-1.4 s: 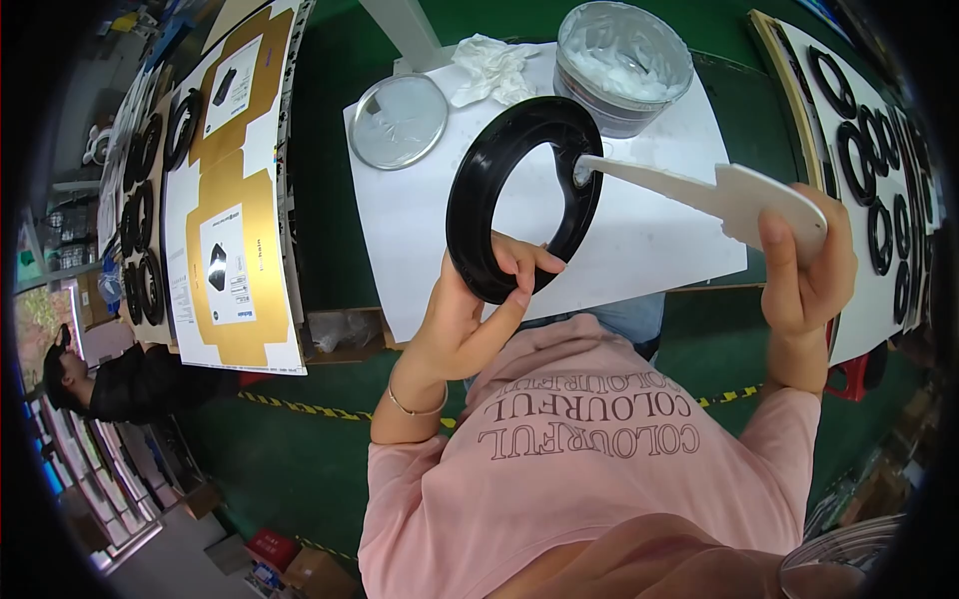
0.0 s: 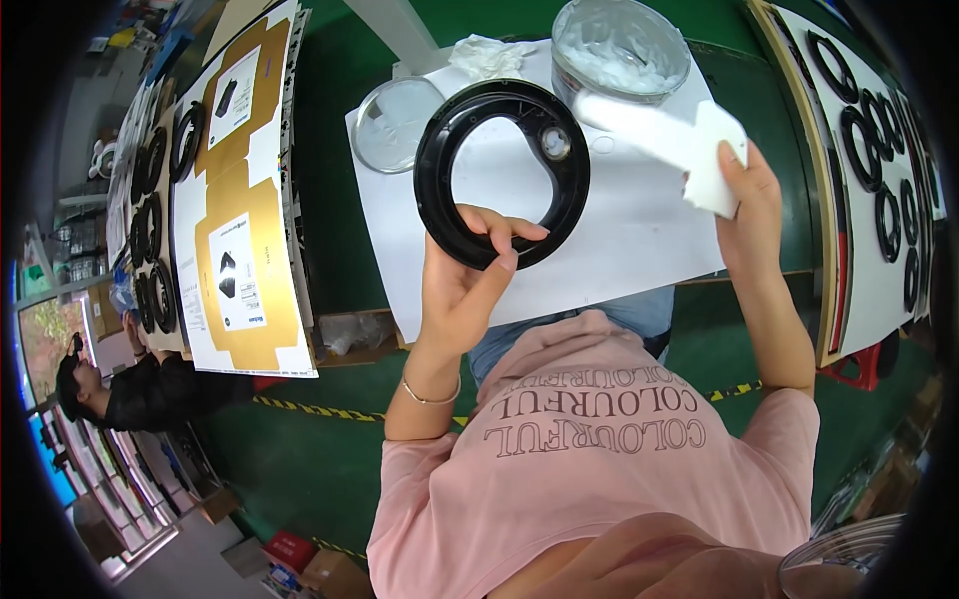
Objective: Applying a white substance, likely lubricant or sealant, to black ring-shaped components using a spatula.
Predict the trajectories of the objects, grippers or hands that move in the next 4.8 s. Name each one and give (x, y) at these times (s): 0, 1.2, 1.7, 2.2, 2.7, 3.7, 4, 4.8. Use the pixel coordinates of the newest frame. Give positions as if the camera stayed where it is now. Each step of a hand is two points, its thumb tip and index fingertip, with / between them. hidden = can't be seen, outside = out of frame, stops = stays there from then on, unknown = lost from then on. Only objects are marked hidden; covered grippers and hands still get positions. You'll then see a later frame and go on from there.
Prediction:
white plastic spatula: (682, 145) (672, 212) (686, 188) (682, 180) (711, 149) (729, 103) (709, 145) (708, 134)
black plastic ring: (502, 175) (501, 180) (499, 181) (500, 181) (502, 173) (500, 179) (481, 181) (483, 183)
left hand: (508, 260)/(485, 228) (487, 262)/(460, 211) (494, 265)/(466, 217) (503, 268)/(476, 228) (508, 259)/(483, 222) (501, 268)/(471, 228) (476, 268)/(446, 225) (476, 265)/(450, 225)
right hand: (730, 146)/(713, 127) (719, 262)/(715, 256) (747, 219)/(733, 205) (743, 202)/(736, 189) (758, 171)/(759, 146) (771, 130)/(767, 111) (746, 187)/(733, 172) (749, 159)/(738, 141)

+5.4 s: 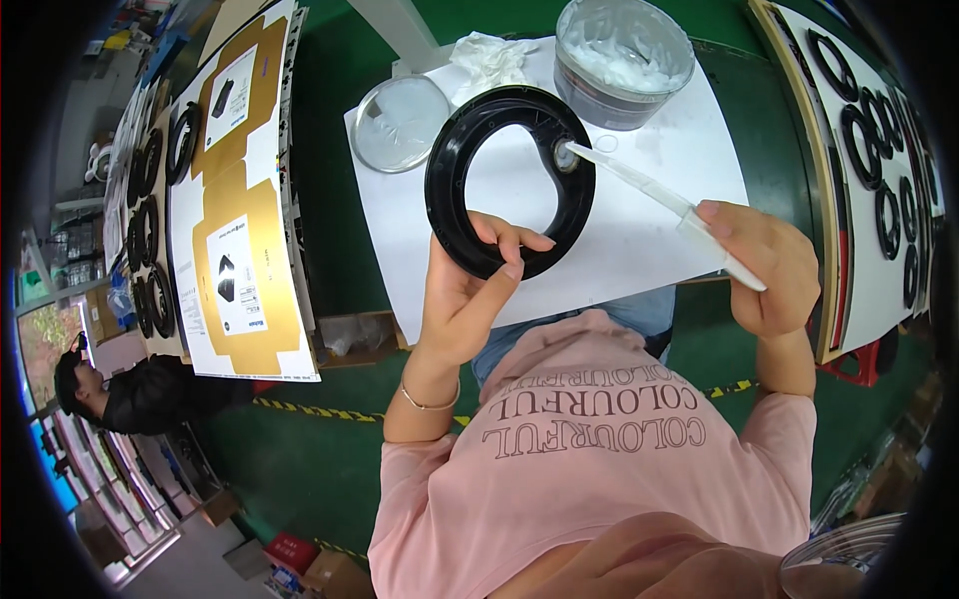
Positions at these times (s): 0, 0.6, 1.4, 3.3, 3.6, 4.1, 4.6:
white plastic spatula: (674, 205) (665, 227) (679, 202) (692, 226) (688, 225) (685, 227) (685, 219)
black plastic ring: (511, 183) (508, 182) (514, 184) (529, 175) stops
left hand: (516, 267)/(495, 235) (513, 267)/(491, 232) (521, 266)/(506, 243) (527, 258)/(506, 218) (525, 259)/(501, 218) (529, 261)/(507, 221) (537, 259)/(525, 229)
right hand: (728, 247)/(721, 225) (708, 273)/(706, 252) (724, 228)/(727, 203) (723, 275)/(722, 262) (723, 272)/(724, 259) (721, 274)/(725, 264) (728, 247)/(726, 225)

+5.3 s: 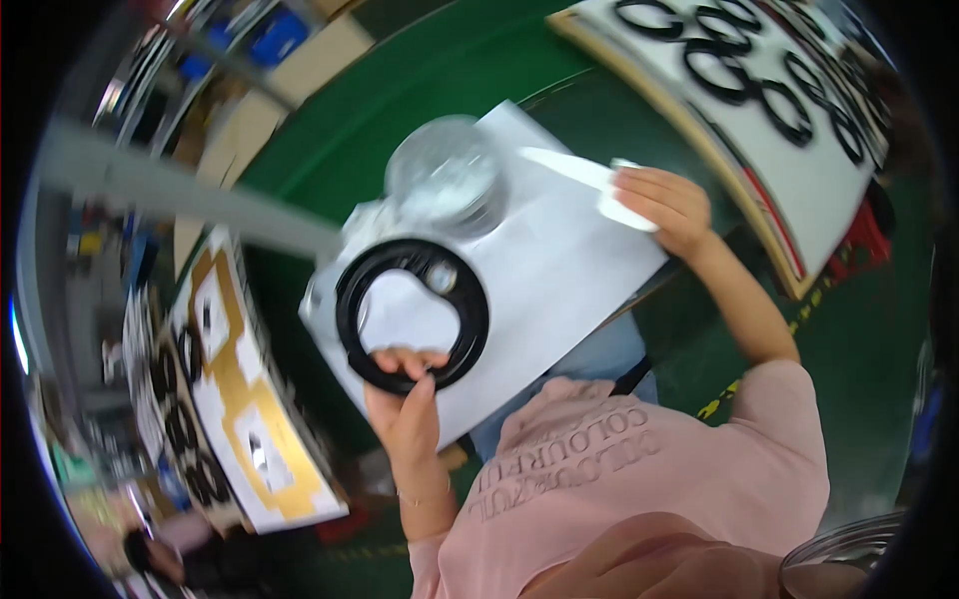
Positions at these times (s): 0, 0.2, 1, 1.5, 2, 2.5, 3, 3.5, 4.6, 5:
white plastic spatula: (596, 178) (565, 76) (544, 75) (536, 83) (540, 83) (536, 85) (500, 101) (493, 102) (518, 110) (517, 105)
black plastic ring: (412, 314) (525, 242) (832, 165) stops
black plastic ring: (785, 112) (785, 112) (785, 112) (785, 112) (790, 100) (787, 84) (797, 90) stops
black plastic ring: (724, 30) (724, 30) (724, 30) (724, 30) (724, 30) (724, 30) (723, 33) (723, 28) outside outside
left hand: (435, 383)/(395, 358) (510, 325)/(476, 280) (834, 157)/(832, 161) (838, 174)/(828, 162) (777, 121)/(777, 115) (775, 101)/(777, 92) (702, 24)/(717, 26) (696, 26)/(707, 26) (718, 38)/(720, 32) (699, 106)/(696, 85)
right hand: (632, 199)/(623, 186) (601, 110)/(592, 92) (565, 97)/(556, 86) (558, 105)/(548, 92) (564, 107)/(555, 95) (560, 110)/(551, 98) (532, 129)/(509, 108) (539, 127)/(535, 122) (541, 132)/(529, 119) (540, 125)/(528, 115)

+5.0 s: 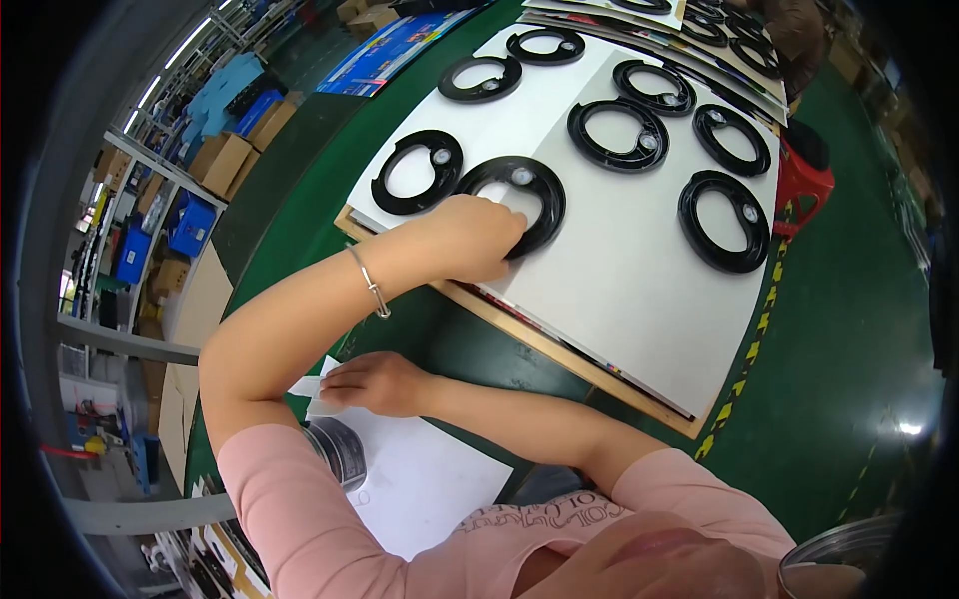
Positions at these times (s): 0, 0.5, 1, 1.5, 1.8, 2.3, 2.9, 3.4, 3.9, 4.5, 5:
white plastic spatula: (318, 391) (304, 387) (292, 383) (317, 402) (322, 399) (310, 375) (310, 324) (309, 352) (276, 455) (301, 435) (325, 510)
black plastic ring: (509, 207) (536, 124) (559, 101) stops
black plastic ring: (417, 172) (417, 172) (417, 172) (420, 171) (424, 145) (415, 147) stops
black plastic ring: hidden hidden hidden hidden hidden hidden outside outside outside outside (311, 598)
left hand: (500, 269)/(491, 238) (539, 156)/(534, 142) (547, 123)/(552, 97) (416, 209)/(421, 187) (406, 176)/(420, 160) (280, 228)/(278, 186) outside outside outside outside/(351, 595) (326, 594)/(322, 582)
right hand: (345, 396)/(330, 395) (353, 389)/(339, 388) (350, 392)/(339, 386) (349, 402)/(330, 402) (348, 398)/(330, 397) (363, 377)/(345, 374) (347, 331)/(329, 323) (350, 363)/(329, 348) (253, 456)/(235, 415) (272, 436)/(284, 396) (345, 522)/(322, 514)

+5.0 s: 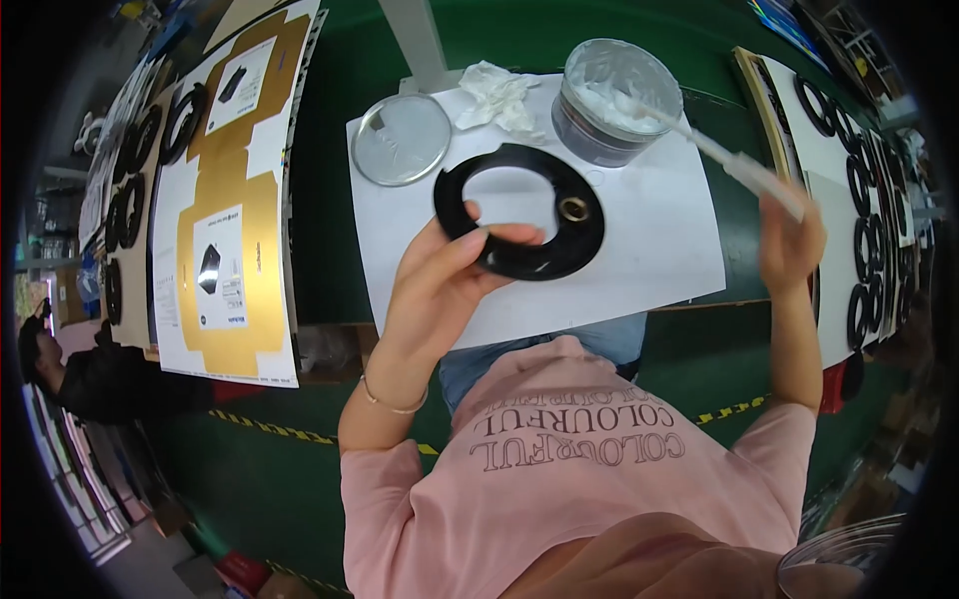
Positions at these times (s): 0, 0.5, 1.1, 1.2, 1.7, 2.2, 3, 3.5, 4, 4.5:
white plastic spatula: (727, 160) (667, 244) (687, 247) (718, 215) (680, 221) (698, 194) (758, 204) (690, 211) (680, 217) (672, 218)
black plastic ring: (518, 211) (533, 204) (522, 187) (522, 189) (526, 193) (528, 186) (518, 180) (517, 188) (524, 190) (526, 190)
left hand: (469, 233)/(476, 210) (484, 221)/(498, 201) (509, 250)/(494, 217) (516, 260)/(497, 220) (530, 284)/(507, 235) (538, 280)/(514, 233) (514, 255)/(488, 229) (516, 263)/(491, 239) (520, 266)/(492, 239) (534, 266)/(515, 244)
right hand: (759, 194)/(765, 168) (705, 287)/(703, 288) (731, 286)/(730, 285) (757, 258)/(762, 247) (736, 248)/(731, 234) (754, 206)/(754, 179) (790, 251)/(795, 230) (751, 241)/(746, 221) (748, 247)/(730, 230) (716, 238)/(716, 214)

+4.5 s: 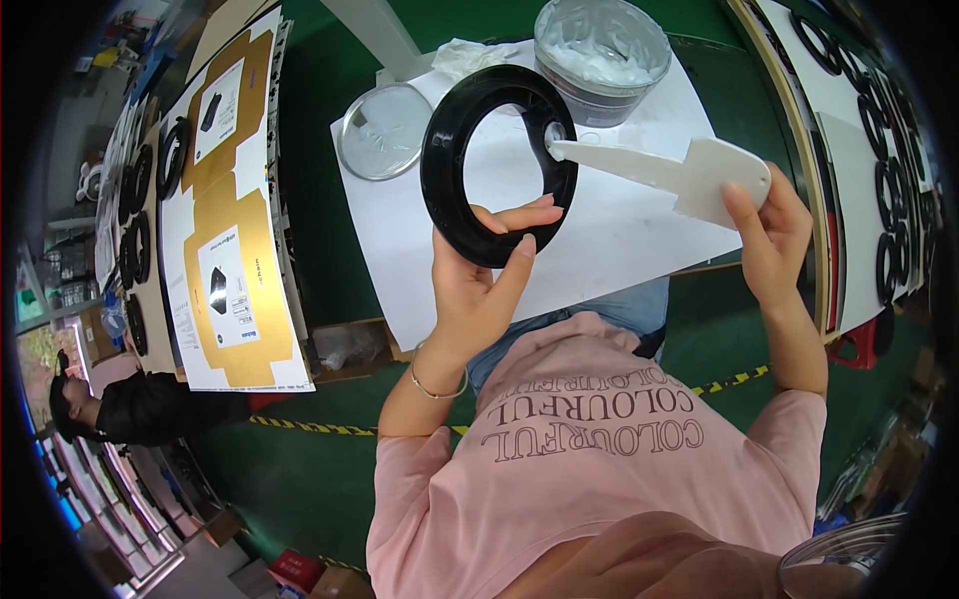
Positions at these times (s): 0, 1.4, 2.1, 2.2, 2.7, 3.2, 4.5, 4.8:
white plastic spatula: (674, 175) (673, 184) (640, 216) (650, 218) (666, 194) (667, 196) (672, 162) (684, 95)
left hand: (528, 244)/(502, 225) (524, 245)/(501, 222) (497, 227)/(469, 204) (499, 226)/(468, 202) (510, 237)/(475, 204) (522, 241)/(489, 208) (524, 239)/(497, 212) (504, 239)/(473, 203)
right hand: (725, 193)/(722, 166) (738, 205)/(733, 186) (685, 258)/(694, 254) (693, 259)/(701, 256) (728, 229)/(710, 216) (725, 230)/(717, 215) (717, 183)/(704, 162) (735, 138)/(725, 118)

